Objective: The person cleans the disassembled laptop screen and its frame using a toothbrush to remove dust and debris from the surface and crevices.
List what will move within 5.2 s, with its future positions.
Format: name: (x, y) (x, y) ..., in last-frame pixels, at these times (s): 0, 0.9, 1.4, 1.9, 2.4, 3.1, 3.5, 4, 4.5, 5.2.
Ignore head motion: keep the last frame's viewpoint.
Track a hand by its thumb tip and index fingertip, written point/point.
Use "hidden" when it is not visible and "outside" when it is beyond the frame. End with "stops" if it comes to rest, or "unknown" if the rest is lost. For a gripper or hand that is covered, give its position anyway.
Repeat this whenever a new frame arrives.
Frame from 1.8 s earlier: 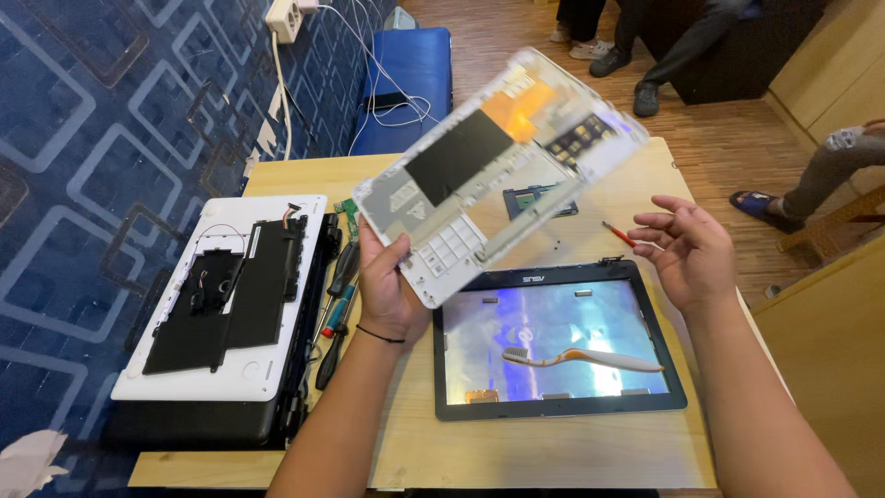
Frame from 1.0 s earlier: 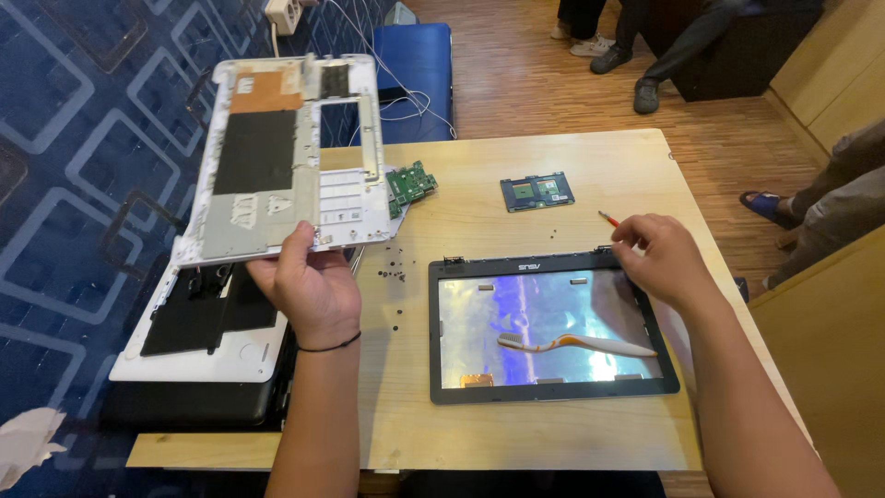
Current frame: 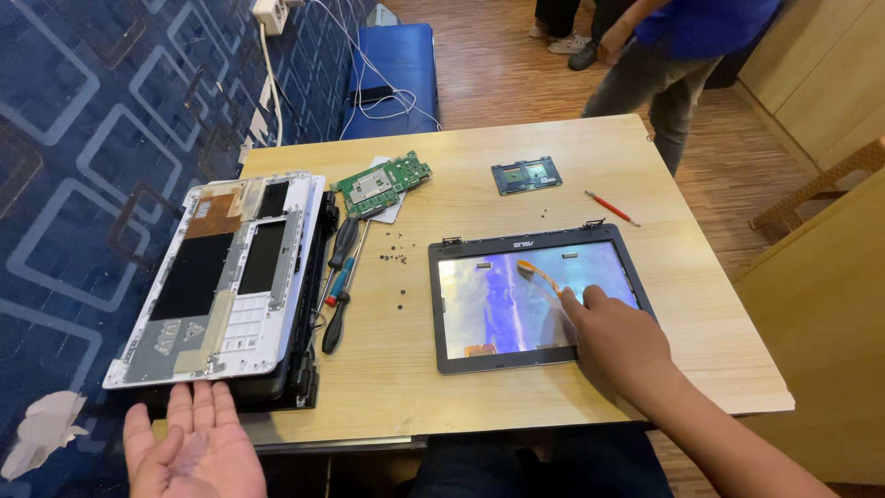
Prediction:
orange and white toothbrush: (563, 293) (531, 329) (547, 323) (540, 326) (537, 327) (547, 321) (542, 317) (547, 288) (494, 306) (514, 293)
left hand: (178, 432)/(134, 405) (454, 286)/(455, 276) (463, 290)/(468, 274) (481, 295)/(484, 286) (478, 275)/(474, 275) (420, 249)/(420, 251) (418, 251)/(425, 247) (430, 261)/(438, 253) stops
right hand: (593, 332)/(571, 294) (560, 367)/(541, 330) (561, 329)/(544, 324) (561, 329)/(537, 324) (559, 328)/(535, 326) (569, 329)/(545, 323) (564, 321)/(541, 321) (559, 319)/(546, 289) (512, 331)/(499, 305) (532, 333)/(520, 298)

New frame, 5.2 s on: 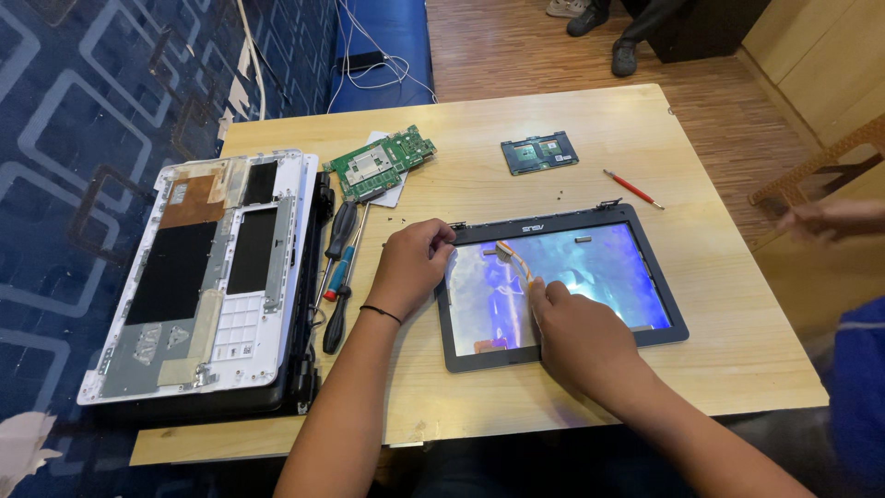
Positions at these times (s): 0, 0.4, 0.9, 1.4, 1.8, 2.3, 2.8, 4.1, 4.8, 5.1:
orange and white toothbrush: (532, 281) (562, 272) (537, 231) (574, 218) (576, 217) (567, 221) (568, 212) (652, 162) (660, 169) (656, 169)
left hand: (447, 250)/(453, 238) (432, 228)/(439, 220) (421, 220)/(433, 210) (464, 201)/(465, 188) (458, 182)/(451, 171) (460, 217)/(464, 201) (462, 228)/(463, 231) (487, 244)/(484, 226) (493, 228)/(495, 234) (495, 226)/(498, 234)
right hand: (558, 328)/(542, 289) (587, 284)/(565, 269) (566, 250)/(553, 239) (582, 239)/(576, 238) (585, 236)/(578, 233) (574, 242)/(569, 242) (581, 237)/(572, 233) (656, 185)/(655, 177) (662, 185)/(661, 177) (652, 184)/(651, 174)

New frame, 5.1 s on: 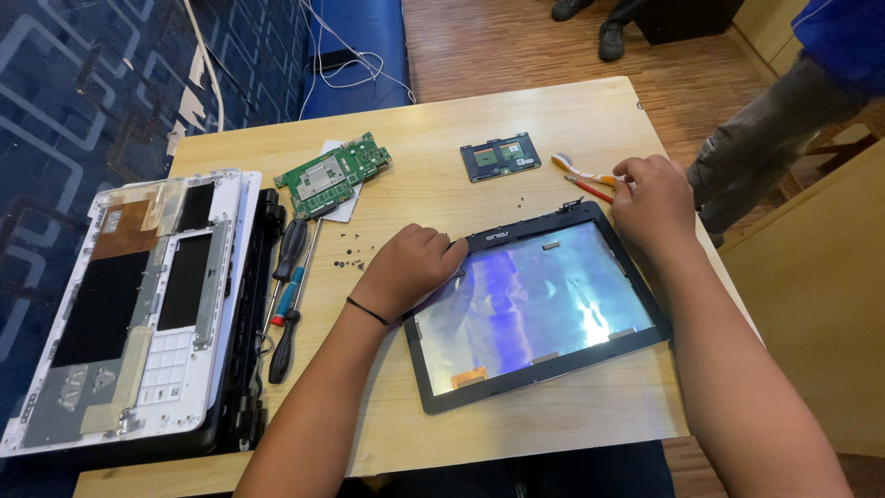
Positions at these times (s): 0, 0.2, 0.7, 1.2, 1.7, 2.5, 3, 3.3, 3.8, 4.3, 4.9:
black ASUS screen bezel: (527, 303) (524, 305) (518, 311) (517, 305) (510, 299) (500, 304) (505, 304) (510, 299) stops
foil-lined laptop screen lid: (527, 306) (524, 308) (518, 314) (518, 309) (511, 303) (500, 308) (505, 308) (511, 305) stops
left hand: (447, 244)/(450, 252) (445, 243)/(449, 251) (447, 251)/(444, 251) (440, 254)/(445, 228) (407, 248)/(414, 216) (398, 245)/(409, 227) (397, 245)/(412, 225) (401, 252)/(410, 230) (411, 242)/(410, 204) (436, 234)/(396, 199) (433, 234)/(401, 210)
right hand: (617, 188)/(616, 177) (585, 193)/(579, 183) (542, 253)/(542, 238) (542, 236)/(536, 222) (551, 233)/(541, 234) (549, 244)/(537, 240) (560, 241)/(541, 241) (559, 240)/(540, 229) (547, 229)/(543, 212) (529, 237)/(551, 220) (531, 235)/(556, 224)

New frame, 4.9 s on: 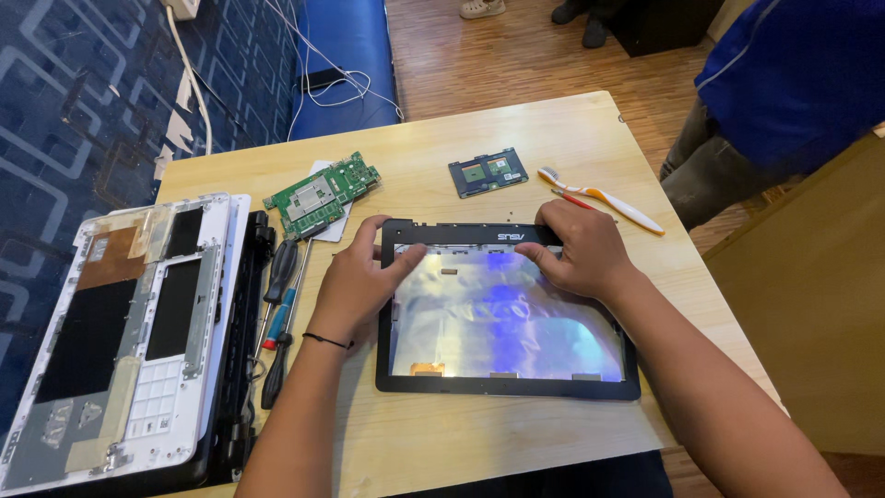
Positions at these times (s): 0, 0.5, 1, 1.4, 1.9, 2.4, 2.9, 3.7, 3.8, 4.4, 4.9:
orange and white toothbrush: (597, 195) (597, 195) (597, 195) (597, 195) (597, 195) (597, 195) (601, 194) (499, 259) (504, 254) (504, 351) (566, 332)
black ASUS screen bezel: (503, 307) (639, 203) (663, 190) (540, 278) (527, 281) (508, 262) (374, 103) (235, 143) (340, 127) (364, 112) (370, 109)
foil-lined laptop screen lid: (503, 314) (502, 316) (501, 317) (501, 322) (502, 321) (504, 341) stops
left hand: (421, 249)/(389, 225) (408, 270)/(409, 257) (409, 277)/(405, 257) (410, 279)/(407, 260) (406, 266)/(401, 263) (404, 244)/(422, 237) (296, 210)/(321, 195) (367, 224)/(375, 231) (371, 227)/(381, 234) (308, 218)/(317, 224) (301, 222)/(313, 218)
right hand: (519, 246)/(543, 234) (562, 201)/(561, 220) (599, 172)/(573, 206) (548, 218)/(556, 226) (550, 223)/(541, 208) (552, 209)/(554, 189) (603, 202)/(611, 198) (518, 264)/(512, 254) (525, 257)/(517, 246) (534, 347)/(531, 336) (600, 339)/(588, 316)

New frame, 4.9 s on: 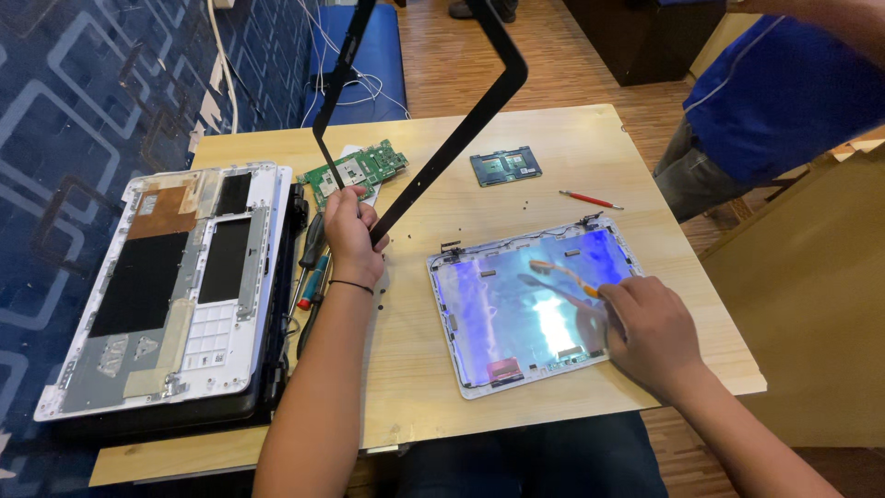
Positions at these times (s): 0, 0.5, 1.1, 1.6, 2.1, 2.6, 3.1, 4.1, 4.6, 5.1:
orange and white toothbrush: (592, 292) (596, 298) (588, 328) (609, 323) (628, 325) (640, 313) (599, 281) (560, 285) (508, 307) (503, 324)
black ASUS screen bezel: (418, 97) (473, 180) (489, 186) (497, 194) stops
foil-lined laptop screen lid: (539, 304) (539, 304) (539, 304) (539, 304) (539, 304) (555, 306) (557, 304) (555, 302) stops
left hand: (348, 193)/(358, 190) (377, 200)/(390, 193) (396, 198)/(399, 190) (416, 216)/(405, 192) (436, 224)/(435, 211) (504, 316)/(515, 276) (486, 297)/(499, 251) (482, 310)/(477, 256) (473, 318)/(479, 248) (474, 312)/(478, 246)
right hand: (611, 312)/(602, 290) (624, 344)/(604, 300) (618, 369)/(599, 328) (633, 368)/(613, 322) (645, 366)/(629, 323) (654, 359)/(641, 313) (610, 317)/(604, 289) (563, 325)/(565, 299) (523, 349)/(517, 313) (528, 358)/(511, 328)

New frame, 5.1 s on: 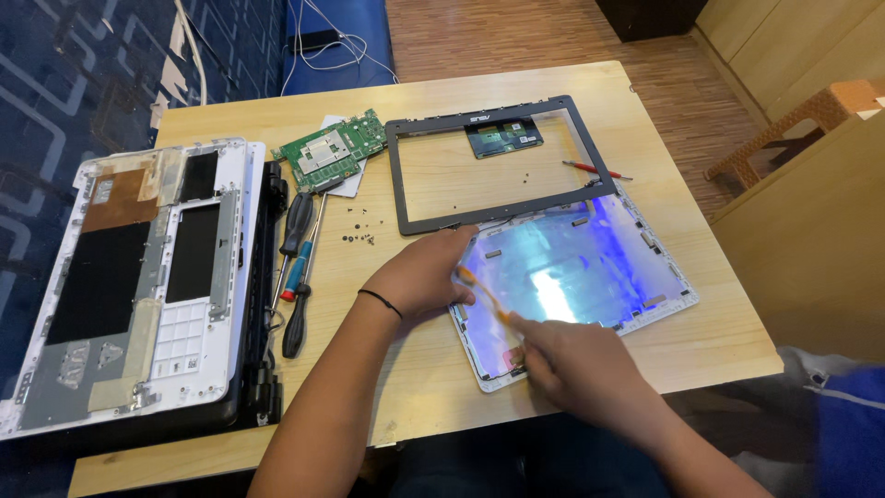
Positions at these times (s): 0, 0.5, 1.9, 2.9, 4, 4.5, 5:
orange and white toothbrush: (503, 315) (552, 285) (519, 308) (547, 368) (655, 358) (658, 363) (679, 332)
left hand: (472, 300)/(474, 228) (474, 303)/(486, 247) (454, 280)/(486, 245) (442, 283)/(492, 255) (435, 276)/(495, 255) (438, 274)/(496, 256) (431, 271)/(487, 253)
right hand: (532, 351)/(512, 316) (572, 328)/(561, 298) (544, 351)/(522, 308) (592, 413)/(552, 372) (689, 411)/(667, 361) (684, 410)/(668, 364) (703, 376)/(684, 333)

